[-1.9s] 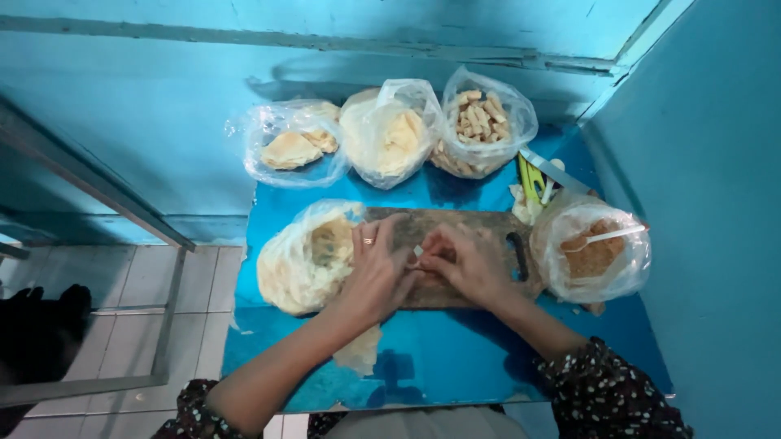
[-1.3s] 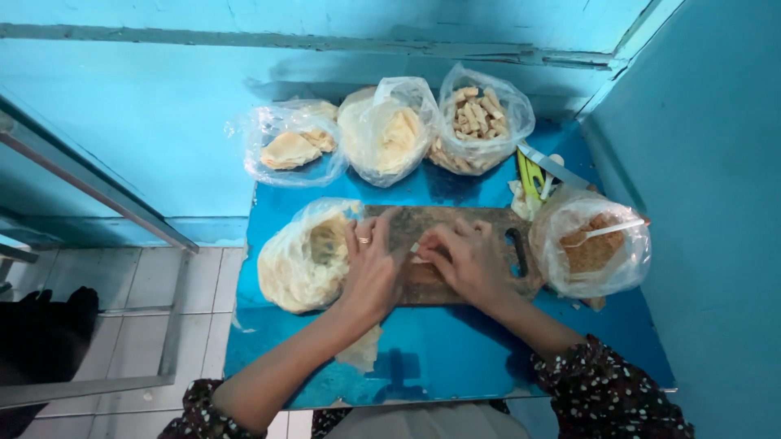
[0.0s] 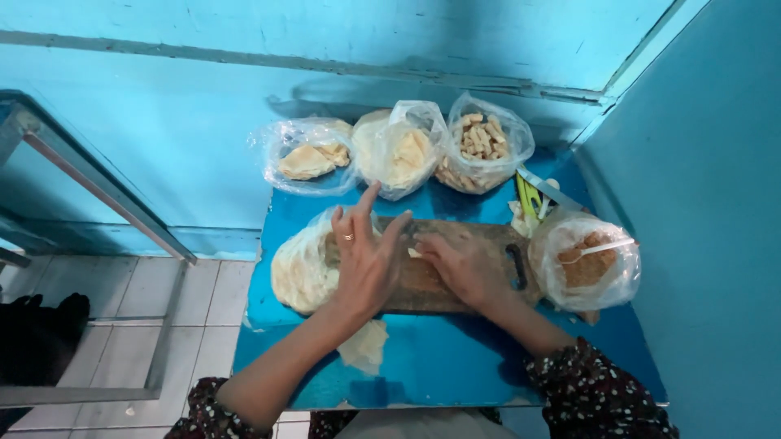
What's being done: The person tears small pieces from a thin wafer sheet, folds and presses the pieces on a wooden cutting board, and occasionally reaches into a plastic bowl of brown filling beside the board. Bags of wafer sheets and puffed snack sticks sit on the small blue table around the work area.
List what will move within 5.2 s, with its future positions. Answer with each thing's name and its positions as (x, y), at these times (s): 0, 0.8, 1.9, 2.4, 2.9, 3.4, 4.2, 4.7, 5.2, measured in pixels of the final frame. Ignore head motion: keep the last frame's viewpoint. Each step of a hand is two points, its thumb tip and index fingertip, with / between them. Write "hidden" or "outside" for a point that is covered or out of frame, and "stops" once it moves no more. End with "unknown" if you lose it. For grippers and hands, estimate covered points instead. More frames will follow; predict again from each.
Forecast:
thin pale wafer sheet piece: (364, 346) (364, 346) (339, 332) (404, 291) (461, 275) (418, 287) (410, 281) (358, 308) (376, 301)
fan-shaped wafer piece: hidden hidden hidden hidden hidden hidden hidden (433, 241) (413, 252)
left hand: (399, 238)/(406, 213) (419, 260)/(417, 244) (277, 218)/(270, 193) (305, 263)/(303, 239) (376, 294)/(383, 272) (375, 273)/(408, 268) (398, 295)/(394, 262) (340, 322)/(338, 288) (352, 304)/(359, 281)
right hand: (424, 257)/(423, 242) (433, 257)/(443, 217) (367, 358)/(339, 334) (430, 301)/(422, 294) (463, 292)/(450, 269) (447, 285)/(422, 273) (421, 282)/(421, 236) (447, 238)/(442, 207) (423, 256)/(417, 230)

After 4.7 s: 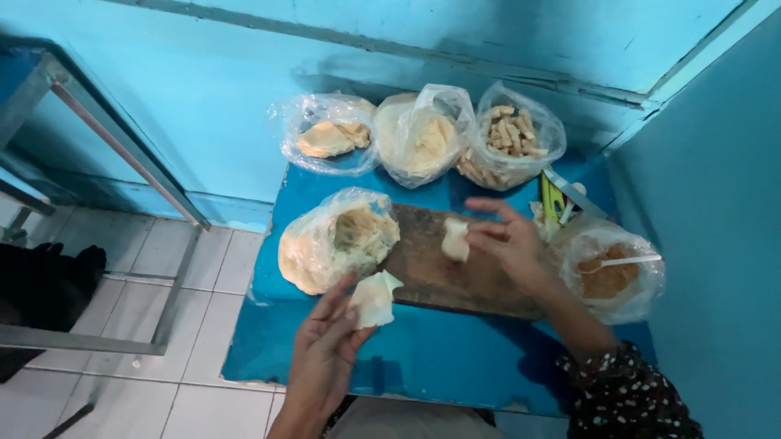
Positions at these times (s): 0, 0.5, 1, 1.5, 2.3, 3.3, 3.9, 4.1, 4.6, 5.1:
thin pale wafer sheet piece: (372, 301) (392, 297) (407, 309) (395, 310) (429, 319) (451, 277) stops
fan-shaped wafer piece: (455, 239) (433, 248) stops
thin pale wafer piece: hidden hidden (442, 299) hidden hidden (477, 286) (491, 297) (467, 295) (446, 290) (452, 290)
left hand: (353, 311)/(354, 277) (367, 294)/(376, 272) (400, 306)/(389, 272) (390, 310)/(388, 275) (413, 318)/(418, 298) (427, 276)/(429, 265) (469, 290)/(474, 268) (458, 298)/(459, 286) (437, 296)/(443, 295) (438, 303)/(441, 291)
right hand: (470, 238)/(469, 204) (443, 254)/(440, 226) (450, 287)/(439, 251) (483, 305)/(469, 285) (449, 311)/(442, 277) (484, 278)/(487, 261) (504, 295)/(494, 274) (478, 292)/(469, 273) (461, 307)/(467, 292) (482, 275)/(481, 259)

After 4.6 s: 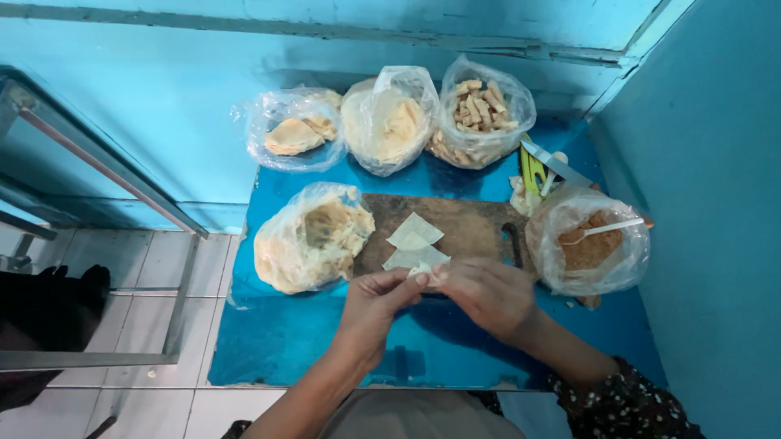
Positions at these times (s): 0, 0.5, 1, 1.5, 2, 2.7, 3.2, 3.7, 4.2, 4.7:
thin pale wafer piece: (428, 276) (438, 274) (426, 272) (418, 308) (416, 273) hidden hidden hidden hidden hidden
left hand: (421, 282)/(428, 281) (422, 290)/(426, 277) (424, 286)/(423, 253) (399, 304)/(401, 286) (398, 295)/(404, 270) (425, 298)/(418, 272) (447, 300)/(421, 269) (446, 307)/(418, 268) (448, 305)/(418, 259) (440, 299)/(406, 253)
right hand: (444, 291)/(446, 276) (466, 257)/(464, 241) (437, 266)/(430, 223) (434, 314)/(423, 281) (428, 269)/(423, 235) (415, 224)/(373, 214) (371, 218)/(366, 219) (438, 228)/(410, 225) (448, 218)/(425, 214) (450, 237)/(432, 210)

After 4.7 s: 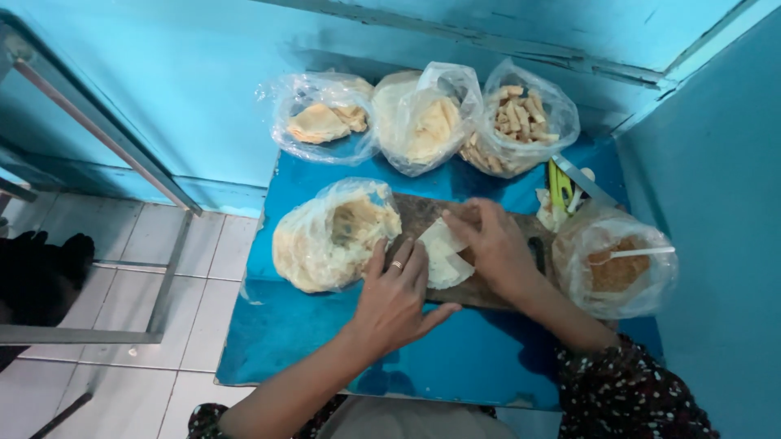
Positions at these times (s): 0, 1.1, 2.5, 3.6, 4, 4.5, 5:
left hand: (452, 305)/(421, 254) (435, 282)/(426, 253) (426, 278)/(421, 258) (427, 278)/(421, 255) (429, 279)/(423, 269) (423, 293)/(421, 288) (435, 282)/(433, 278)
right hand: (465, 242)/(449, 213) (473, 260)/(457, 229) (474, 245)/(444, 218) (472, 297)/(445, 265) (564, 289)/(558, 271) (571, 284)/(578, 260) (575, 268)/(595, 245)

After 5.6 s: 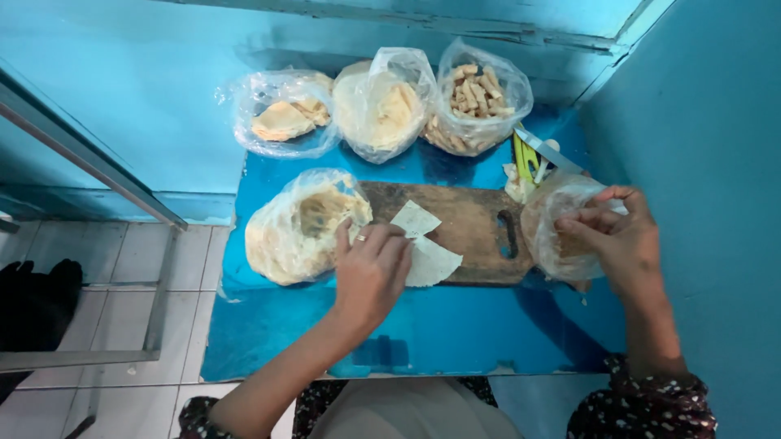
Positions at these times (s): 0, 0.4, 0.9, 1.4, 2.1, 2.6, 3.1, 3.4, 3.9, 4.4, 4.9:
thin pale wafer piece: (404, 254) (398, 259) (366, 257) (383, 262) (362, 261) stops
left hand: (409, 248)/(407, 244) (386, 287)/(382, 270) (387, 295)/(385, 282) (399, 287)/(390, 285) (393, 283)/(398, 275) (401, 280)/(402, 253) (405, 277)/(407, 247) (408, 276)/(411, 249) (405, 289)/(423, 252) (417, 282)/(426, 251) (415, 274)/(419, 257)
right hand: (568, 222)/(598, 199) (569, 231)/(600, 208) (449, 271)/(459, 236) (452, 281)/(439, 262) (553, 252)/(553, 229) (534, 235)/(561, 207) (437, 283)/(428, 271) (442, 267)/(443, 250) (461, 269)/(467, 259) (452, 267)/(447, 257) (436, 275)/(440, 255)

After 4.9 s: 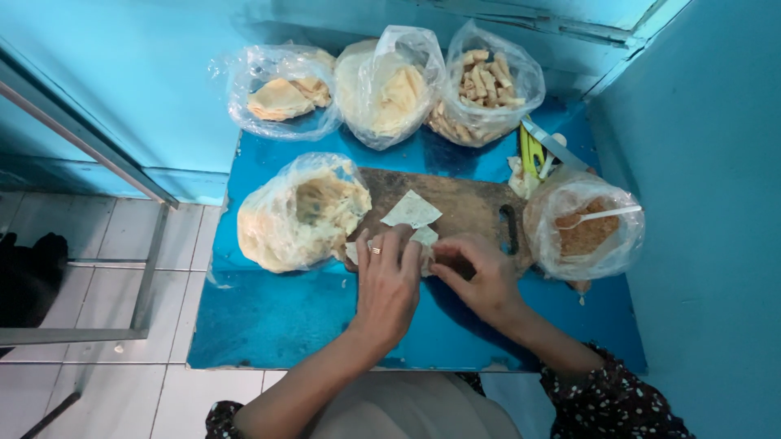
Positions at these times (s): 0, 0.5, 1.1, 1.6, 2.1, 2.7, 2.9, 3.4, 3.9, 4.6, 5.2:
left hand: (414, 264)/(418, 246) (414, 266)/(415, 258) (414, 265)/(415, 260) (411, 273)/(409, 257) (406, 260)/(404, 250) (408, 272)/(404, 264) (413, 272)/(409, 265) (414, 259)/(411, 245) (409, 264)/(410, 255) (412, 257)/(417, 244) (379, 239)/(388, 220)
right hand: (435, 266)/(439, 246) (437, 269)/(435, 255) (436, 265)/(435, 251) (434, 287)/(429, 252) (430, 258)/(431, 251) (427, 268)/(435, 258) (429, 268)/(433, 262) (429, 270)/(428, 259) (430, 268)/(428, 257) (434, 257)/(436, 240) (433, 247)/(424, 231)

